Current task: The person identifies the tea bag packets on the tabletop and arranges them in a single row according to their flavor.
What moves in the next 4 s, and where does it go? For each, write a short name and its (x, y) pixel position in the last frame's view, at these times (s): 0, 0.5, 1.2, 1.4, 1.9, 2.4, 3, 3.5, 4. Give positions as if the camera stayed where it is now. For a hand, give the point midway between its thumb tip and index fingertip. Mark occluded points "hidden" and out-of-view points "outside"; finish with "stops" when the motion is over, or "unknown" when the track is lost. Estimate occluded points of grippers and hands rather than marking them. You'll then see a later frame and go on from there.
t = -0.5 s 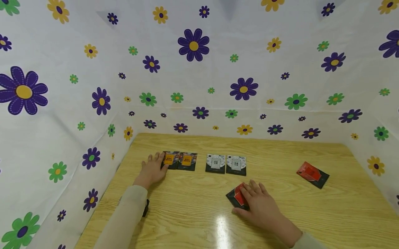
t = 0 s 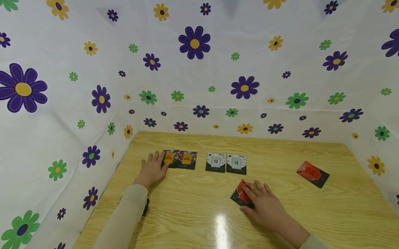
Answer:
red and black tea bag packet: (244, 194) (258, 189) (266, 179) (266, 177) (266, 172) (266, 169) stops
right hand: (242, 194) (255, 191) (262, 182) (263, 179) (265, 173) (266, 169) (268, 167) (295, 165) (315, 170)

